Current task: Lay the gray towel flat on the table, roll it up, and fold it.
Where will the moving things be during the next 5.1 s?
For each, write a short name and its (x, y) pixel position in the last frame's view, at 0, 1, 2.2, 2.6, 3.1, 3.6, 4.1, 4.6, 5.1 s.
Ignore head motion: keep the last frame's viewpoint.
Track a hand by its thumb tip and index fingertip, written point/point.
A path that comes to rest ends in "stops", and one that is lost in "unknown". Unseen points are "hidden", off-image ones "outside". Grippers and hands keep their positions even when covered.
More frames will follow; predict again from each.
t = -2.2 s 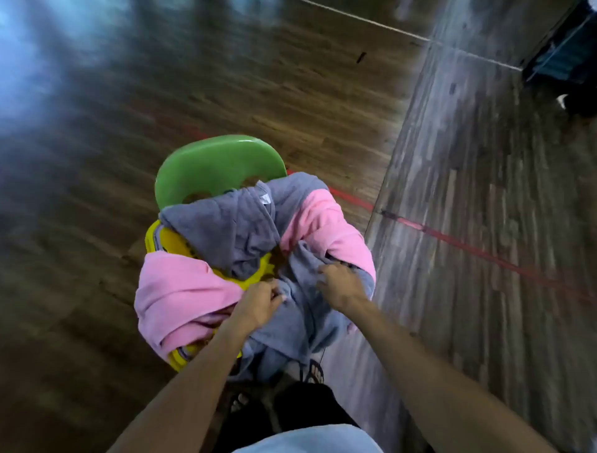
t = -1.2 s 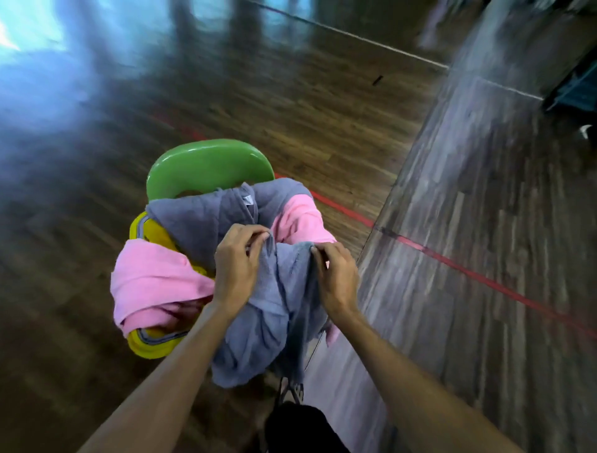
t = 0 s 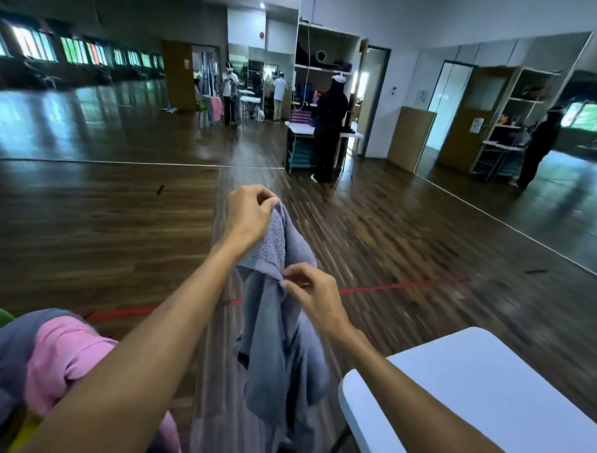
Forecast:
gray towel: (278, 322) (334, 324) (299, 309) (306, 320) (287, 318) (294, 328) (283, 344) (279, 352) (298, 364)
left hand: (273, 197)/(274, 200) (320, 252)/(316, 248) (296, 249)/(301, 251) (306, 260)/(306, 262) (268, 254)/(269, 253) (292, 264)/(293, 264) (296, 282)/(298, 267) (277, 304)/(276, 304) (306, 320)/(307, 324)
right hand: (280, 285)/(283, 276) (327, 247)/(327, 248) (309, 255)/(314, 260) (316, 262)/(320, 266) (336, 277)/(336, 281) (319, 277)/(323, 281) (304, 282)/(296, 266) (308, 300)/(312, 300) (349, 327)/(350, 325)

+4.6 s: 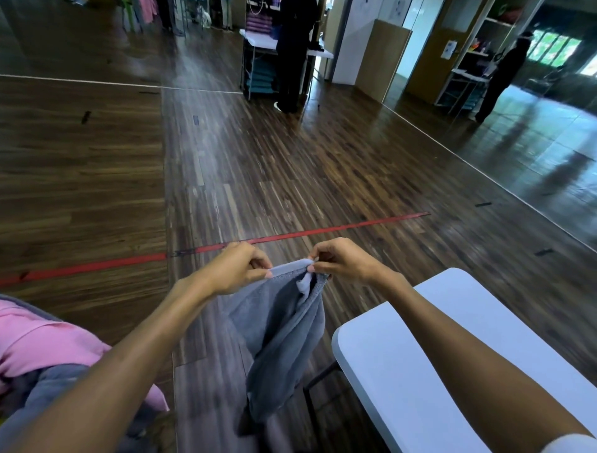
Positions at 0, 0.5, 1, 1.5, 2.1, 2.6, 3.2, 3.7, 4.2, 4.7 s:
gray towel: (280, 332) (297, 335) (370, 294) (393, 293) (410, 302) (443, 346) (534, 431) outside outside outside
left hand: (273, 277)/(271, 276) (304, 286)/(304, 290) (347, 295)/(353, 306) (355, 322)/(354, 319) (365, 357)/(363, 353) (415, 442)/(411, 434) outside outside outside unknown
right hand: (309, 268)/(313, 266) (350, 289)/(352, 288) (417, 268)/(416, 272) (470, 264)/(468, 265) (493, 290)/(489, 289) (565, 356)/(559, 354) outside outside outside outside

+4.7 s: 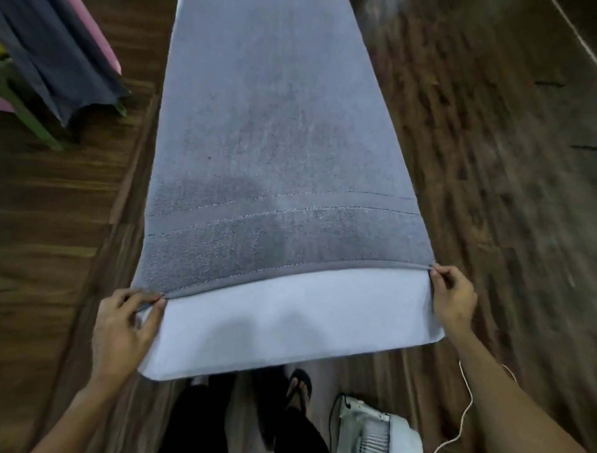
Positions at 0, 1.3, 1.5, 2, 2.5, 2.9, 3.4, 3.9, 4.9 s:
left hand: (163, 307)/(160, 305) (187, 354)/(199, 320) (164, 364)/(181, 329) (167, 340)/(175, 324) (163, 334)/(171, 326) (173, 325)/(170, 320) (166, 328)/(177, 319) (148, 341)/(169, 319) (151, 319)/(167, 312)
right hand: (438, 276)/(434, 274) (386, 322)/(382, 294) (419, 321)/(410, 298) (434, 315)/(419, 297) (442, 330)/(430, 312) (429, 301)/(430, 308) (424, 307)/(422, 298) (439, 305)/(429, 299) (439, 297)/(430, 287)

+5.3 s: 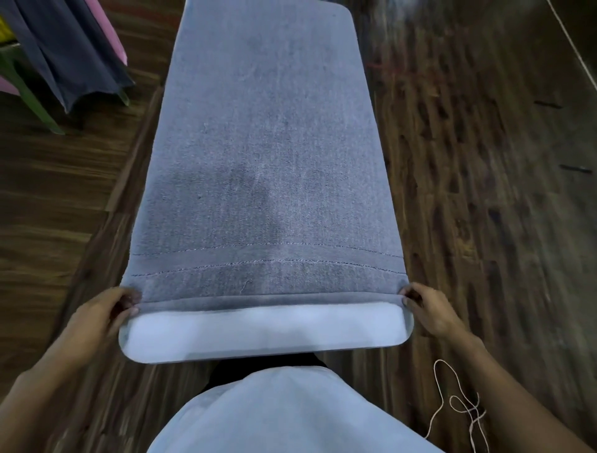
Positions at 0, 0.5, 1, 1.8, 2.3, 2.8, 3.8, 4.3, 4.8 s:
left hand: (131, 310)/(135, 302) (140, 314)/(144, 297) (124, 325)/(139, 312) (136, 307)/(145, 286) (134, 295)/(134, 285) (137, 291)/(145, 278) (145, 297)/(145, 278) (135, 305)/(147, 293) (139, 314)/(143, 287)
right hand: (405, 299)/(400, 299) (397, 310)/(397, 293) (405, 302)/(396, 297) (396, 290)/(395, 281) (398, 282)/(396, 276) (391, 282)/(389, 274) (394, 287)/(392, 274) (401, 297)/(393, 288) (391, 301)/(395, 281)

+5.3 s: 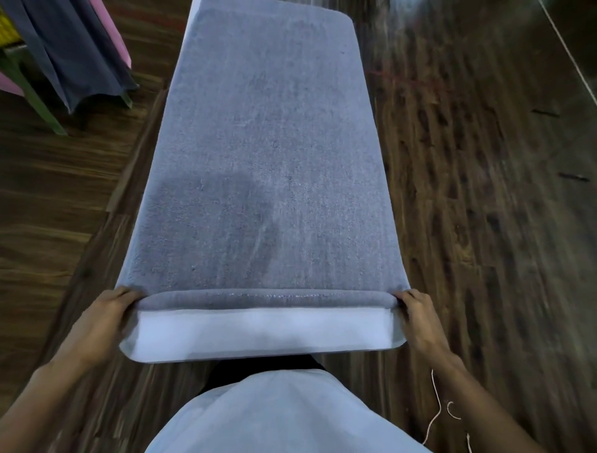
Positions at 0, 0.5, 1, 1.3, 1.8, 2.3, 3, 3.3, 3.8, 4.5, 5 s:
left hand: (132, 306)/(150, 295) (137, 300)/(137, 282) (133, 305)/(148, 286) (138, 290)/(142, 275) (145, 296)/(145, 274) (136, 297)/(145, 280) (143, 288)/(150, 268) (134, 310)/(147, 293) (143, 303)/(146, 278) (142, 266)/(151, 254) (152, 269)/(160, 252)
right hand: (402, 307)/(392, 294) (389, 299)/(391, 284) (395, 297)/(389, 282) (398, 287)/(399, 274) (386, 291)/(384, 273) (396, 291)/(390, 278) (391, 285)/(386, 274) (399, 299)/(386, 288) (388, 301)/(389, 281) (396, 279)/(394, 267) (387, 287)/(389, 268)

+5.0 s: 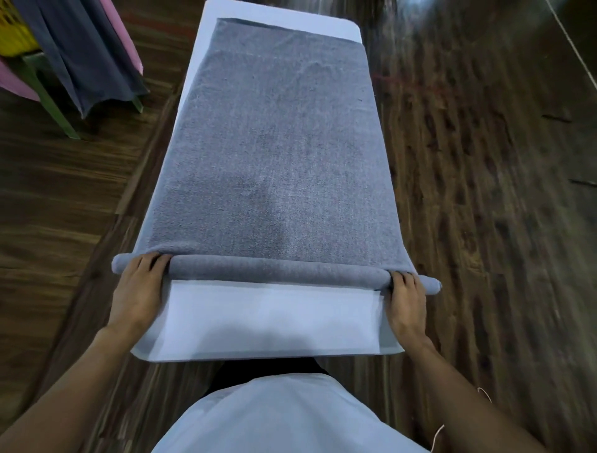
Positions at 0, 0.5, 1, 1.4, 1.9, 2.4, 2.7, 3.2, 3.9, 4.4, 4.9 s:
gray towel: (279, 159) (279, 166) (277, 166) (276, 175) (277, 169) (277, 178) stops
left hand: (159, 272)/(167, 256) (150, 277)/(158, 260) (162, 276)/(168, 253) (151, 292)/(164, 268) (164, 280)/(164, 259) (158, 285)/(171, 269) (159, 269)/(167, 257) (164, 270)/(172, 250) (174, 267)/(169, 251) (193, 255)/(186, 243) (245, 180)/(236, 171)
right hand: (392, 293)/(395, 274) (399, 285)/(400, 273) (389, 290)/(391, 275) (398, 289)/(392, 275) (380, 296)/(387, 277) (393, 285)/(386, 275) (394, 273)/(393, 272) (382, 280)/(384, 271) (382, 278)/(380, 272) (360, 265)/(363, 259) (305, 191)/(311, 181)

